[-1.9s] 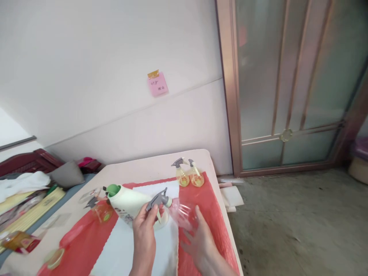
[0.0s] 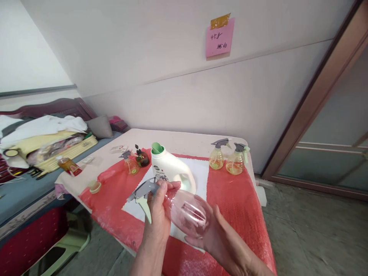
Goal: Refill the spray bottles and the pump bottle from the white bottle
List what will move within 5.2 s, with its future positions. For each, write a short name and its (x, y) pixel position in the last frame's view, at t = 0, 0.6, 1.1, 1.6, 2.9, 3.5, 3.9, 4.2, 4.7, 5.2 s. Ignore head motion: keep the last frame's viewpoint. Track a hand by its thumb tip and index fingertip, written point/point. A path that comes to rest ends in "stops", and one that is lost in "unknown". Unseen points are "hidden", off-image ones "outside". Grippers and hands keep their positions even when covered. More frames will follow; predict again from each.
clear pink bottle: (189, 214) (186, 217) (189, 221) (194, 190) (153, 132) (195, 200) (190, 206) (188, 205) (193, 209) (188, 211)
grey spray head with pale green trigger: (144, 191) (139, 190) (139, 191) (113, 189) (112, 183) (114, 190) (120, 188) (148, 185) (153, 182) (148, 182)
left hand: (166, 182)/(170, 186) (159, 181)/(164, 188) (156, 179)/(162, 186) (122, 175)/(137, 185) (121, 176)/(131, 182) (120, 181)/(131, 181) (127, 181)/(140, 178) (155, 181)/(165, 180) (164, 178)/(172, 181) (158, 177)/(165, 181)
right hand: (210, 207)/(192, 199) (208, 211)/(193, 199) (203, 211)/(191, 203) (206, 185)/(202, 176) (149, 131)/(153, 108) (207, 193)/(201, 184) (204, 201)/(202, 190) (198, 209)/(203, 194) (206, 208)/(205, 203) (190, 231)/(198, 199)

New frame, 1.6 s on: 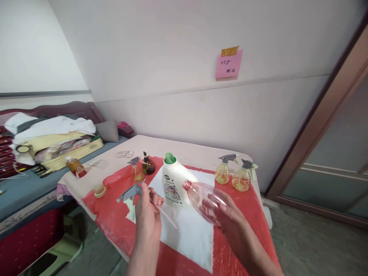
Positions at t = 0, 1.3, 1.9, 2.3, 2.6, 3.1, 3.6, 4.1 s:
clear pink bottle: (207, 202) (171, 143) (207, 213) (202, 219) (202, 218) (207, 222) (202, 224) (199, 226)
grey spray head with pale green trigger: (132, 194) (130, 188) (129, 195) (136, 194) (163, 193) (168, 191) (163, 190) (160, 189)
left hand: (141, 182)/(152, 192) (138, 182)/(147, 189) (135, 187)/(145, 187) (143, 187)/(154, 185) (171, 190)/(178, 190) (179, 188)/(185, 192) (173, 187)/(178, 191) (171, 187)/(175, 191)
right hand: (221, 198)/(214, 189) (168, 142)/(172, 122) (221, 207)/(212, 198) (218, 214)/(213, 204) (213, 222)/(214, 208) (221, 222)/(216, 217) (206, 244)/(209, 212) (203, 252)/(211, 211)

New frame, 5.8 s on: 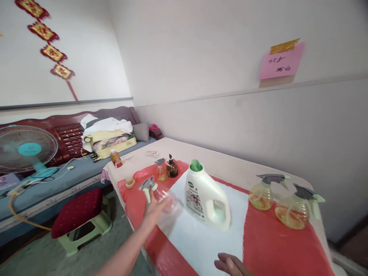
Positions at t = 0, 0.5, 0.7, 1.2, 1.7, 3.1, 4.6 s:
clear pink bottle: (166, 202) hidden hidden hidden hidden (178, 175) (178, 175)
grey spray head with pale green trigger: (148, 186) hidden hidden hidden hidden (176, 164) (176, 164)
ribbed yellow bottle: (293, 212) (293, 212) (293, 212) (293, 212) (293, 211) (217, 252) (228, 176)
grey spray head with pale green trigger: (306, 194) (306, 194) (306, 194) (306, 194) (306, 195) (187, 205) (146, 196)

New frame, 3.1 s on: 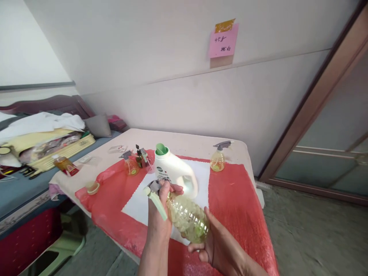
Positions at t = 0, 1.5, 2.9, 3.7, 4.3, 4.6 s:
ribbed yellow bottle: (189, 219) (188, 152) hidden (195, 203) (186, 209) (191, 214)
grey spray head with pale green trigger: (154, 190) (105, 198) (104, 198) (152, 194) (145, 194) (151, 191)
left hand: (165, 180)/(167, 190) (118, 183)/(126, 188) (121, 181)/(128, 188) (161, 181)/(171, 183) (160, 183)/(164, 191) (163, 182)/(166, 190)
right hand: (202, 206)/(185, 211) (189, 145)/(194, 137) unknown

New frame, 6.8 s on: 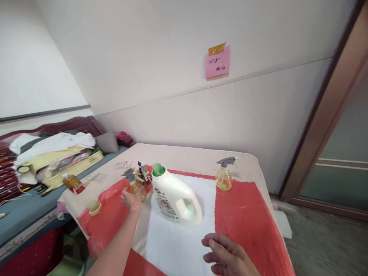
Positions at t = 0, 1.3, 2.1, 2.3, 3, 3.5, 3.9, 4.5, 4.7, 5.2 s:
ribbed yellow bottle: (224, 179) (231, 215) (185, 257) (187, 260) (185, 255) (201, 238) (185, 177) (171, 153) (164, 150) (166, 151)
grey spray head with pale green trigger: (227, 162) (207, 191) (135, 219) (145, 222) (134, 217) (71, 232) (82, 225) stops
left hand: (143, 186)/(128, 186) (243, 211)/(223, 196) (151, 215)/(153, 220) (157, 218)/(157, 225) (153, 215)/(153, 224) (93, 217)/(100, 224) (101, 212)/(106, 220) (100, 212)/(103, 220) (98, 213)/(101, 220) (98, 213)/(102, 217)
right hand: (210, 236)/(205, 243) (282, 223)/(253, 217) outside/(202, 239) (203, 253)/(185, 246) outside/(204, 234) (214, 240)/(203, 233) (187, 176)/(188, 169) (154, 150)/(168, 136) (144, 146)/(158, 132) (147, 147)/(162, 135)

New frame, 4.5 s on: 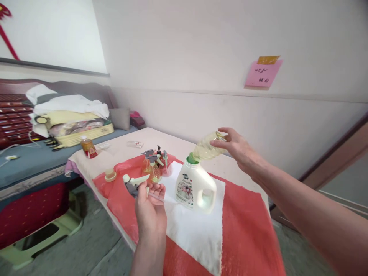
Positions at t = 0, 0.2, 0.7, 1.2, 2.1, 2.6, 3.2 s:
ribbed yellow bottle: (209, 146) (202, 142) (205, 144) (229, 212) (229, 224) (217, 228) (216, 229)
grey spray head with pale green trigger: (133, 184) (133, 184) (134, 184) (147, 183) (186, 190) stops
left hand: (147, 179)/(149, 187) (146, 180)/(148, 186) (146, 180)/(148, 184) (158, 180)/(160, 187) (201, 193)/(207, 199) (198, 195)/(198, 201) (195, 192)/(198, 199)
right hand: (211, 139)/(217, 130) (201, 133)/(209, 124) (205, 134)/(214, 127) (246, 209)/(235, 201) (253, 233)/(242, 219) (239, 232)/(223, 219) (235, 228)/(214, 224)

